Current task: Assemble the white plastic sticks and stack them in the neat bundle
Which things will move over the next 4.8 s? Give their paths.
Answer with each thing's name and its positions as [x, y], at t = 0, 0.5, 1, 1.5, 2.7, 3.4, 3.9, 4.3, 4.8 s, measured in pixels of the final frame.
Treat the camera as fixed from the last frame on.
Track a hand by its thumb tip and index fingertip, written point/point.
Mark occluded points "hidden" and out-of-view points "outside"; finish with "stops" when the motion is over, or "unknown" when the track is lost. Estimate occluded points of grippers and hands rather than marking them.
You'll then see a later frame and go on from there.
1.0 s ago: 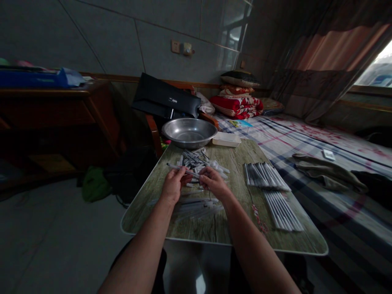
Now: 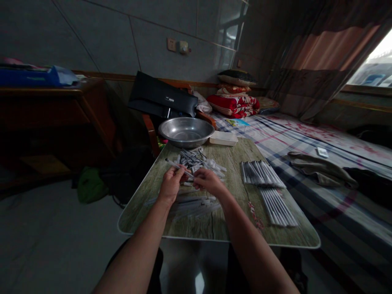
white plastic pen stick: [183, 169] [228, 182] [260, 203] [261, 202] [263, 207] stops
white plastic pen stick: hidden hidden hidden hidden hidden [196, 199] [198, 199] [186, 169] [176, 167]
left hand: [186, 167]/[184, 168] [187, 168]/[179, 162] [188, 170]/[180, 162] [188, 170]/[180, 162] [182, 167]/[178, 164] [182, 168]/[179, 164] [185, 169]/[183, 165] [188, 169]/[189, 168] [172, 164]/[174, 166]
right hand: [192, 180]/[194, 179] [236, 195]/[231, 189] [266, 219]/[260, 213] [267, 217]/[262, 213] [208, 182]/[206, 183] [213, 208]/[211, 210] [210, 202]/[207, 200] [194, 173]/[193, 173] [206, 180]/[203, 179]

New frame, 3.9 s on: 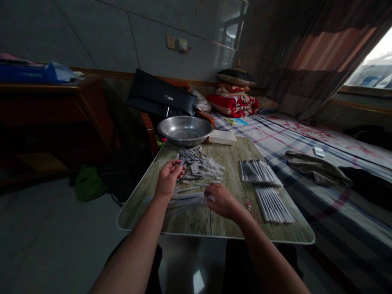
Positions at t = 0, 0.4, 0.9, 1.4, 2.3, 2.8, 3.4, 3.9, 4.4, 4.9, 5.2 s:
white plastic pen stick: [197, 197] [185, 167] [176, 165] [173, 164] [178, 163] [180, 165] stops
left hand: [184, 167]/[182, 163] [187, 167]/[188, 166] [171, 161]/[173, 164] [176, 164]/[174, 164] [173, 162]/[173, 163] [181, 164]/[180, 164] [177, 166]/[179, 165] stops
right hand: [209, 199]/[205, 198] [193, 171]/[192, 171] [204, 178]/[202, 177] [205, 177]/[204, 178] [209, 169]/[211, 170] [216, 166]/[210, 167] [217, 160]/[215, 166] [200, 173]/[198, 172] [200, 173]/[198, 172] [200, 175]/[198, 173] [201, 171]/[197, 170]

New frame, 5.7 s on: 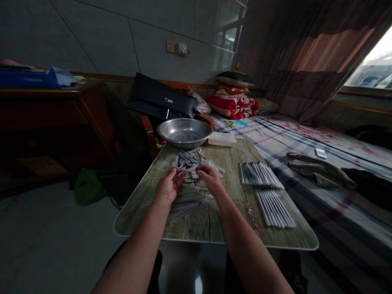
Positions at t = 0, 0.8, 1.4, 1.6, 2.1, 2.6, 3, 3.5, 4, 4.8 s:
white plastic pen stick: [184, 169] [185, 169] [185, 169] [185, 169] [185, 169] [185, 170] [183, 171] [177, 179] [183, 178] [196, 176]
left hand: [176, 169]/[177, 169] [181, 168]/[179, 168] [181, 168]/[179, 168] [181, 168]/[180, 168] [181, 168]/[180, 168] [183, 168]/[181, 169] [180, 167]/[180, 169] [177, 167]/[178, 168] [190, 175]/[191, 174] [201, 181]/[204, 178]
right hand: [198, 172]/[197, 170] [201, 166]/[201, 177] [198, 170]/[200, 173] [199, 168]/[200, 176] [200, 168]/[201, 176] [199, 168]/[202, 177] [218, 163]/[213, 168] [224, 179]/[222, 177] [217, 178]/[216, 177] [205, 171]/[205, 165]

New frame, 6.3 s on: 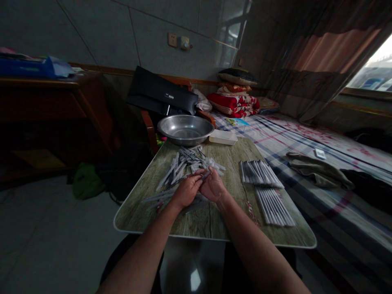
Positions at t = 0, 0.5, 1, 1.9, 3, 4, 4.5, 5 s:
white plastic pen stick: [203, 176] [201, 176] [199, 175] [252, 201] [259, 206] stops
white plastic pen stick: [208, 186] [208, 186] [208, 186] [208, 186] [211, 186] [190, 167] [179, 167] [179, 168]
left hand: [202, 180]/[207, 179] [200, 180]/[206, 177] [197, 181]/[202, 178] [198, 179]/[199, 172] [181, 168]/[186, 167] unknown
right hand: [207, 166]/[199, 173] [207, 166]/[199, 173] [206, 167]/[199, 172] [261, 212]/[256, 209] [226, 190]/[223, 190] [196, 173]/[193, 171] [205, 185]/[203, 186] [212, 165]/[214, 159]

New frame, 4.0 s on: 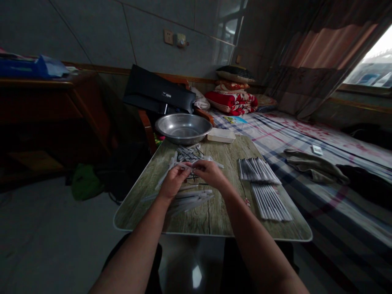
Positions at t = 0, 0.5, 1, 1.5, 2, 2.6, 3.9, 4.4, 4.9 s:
white plastic pen stick: [188, 166] [177, 166] [178, 167] [180, 166] [179, 166] [179, 165] [172, 165] [170, 166] [169, 167]
thin dark pen refill: hidden hidden [206, 170] [206, 164] [208, 163] [203, 162] hidden hidden hidden
right hand: [194, 171]/[191, 170] [203, 183]/[201, 184] [210, 163]/[212, 157] [214, 161]/[219, 157] [217, 161]/[222, 159] [217, 160]/[216, 160] [213, 170]/[208, 167] [205, 171]/[200, 166] [206, 170]/[201, 168]

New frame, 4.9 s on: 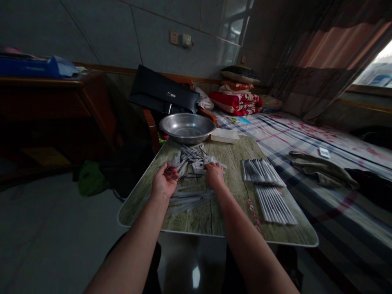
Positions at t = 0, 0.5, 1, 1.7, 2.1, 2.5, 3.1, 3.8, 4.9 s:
white plastic pen stick: [172, 166] [174, 166] [176, 166] [183, 166] [184, 167] stops
left hand: [167, 165]/[169, 165] [170, 166]/[172, 166] [172, 166]/[174, 166] [183, 165]/[182, 165] [183, 166]/[183, 165] [185, 166]/[184, 166] [187, 167]/[185, 166] stops
right hand: [208, 170]/[203, 168] [206, 171]/[203, 171] [206, 171]/[202, 172] [200, 168]/[200, 168] [200, 168]/[200, 167] [200, 167]/[200, 173] [202, 164]/[202, 175] [201, 168]/[203, 170] [204, 164]/[204, 174]

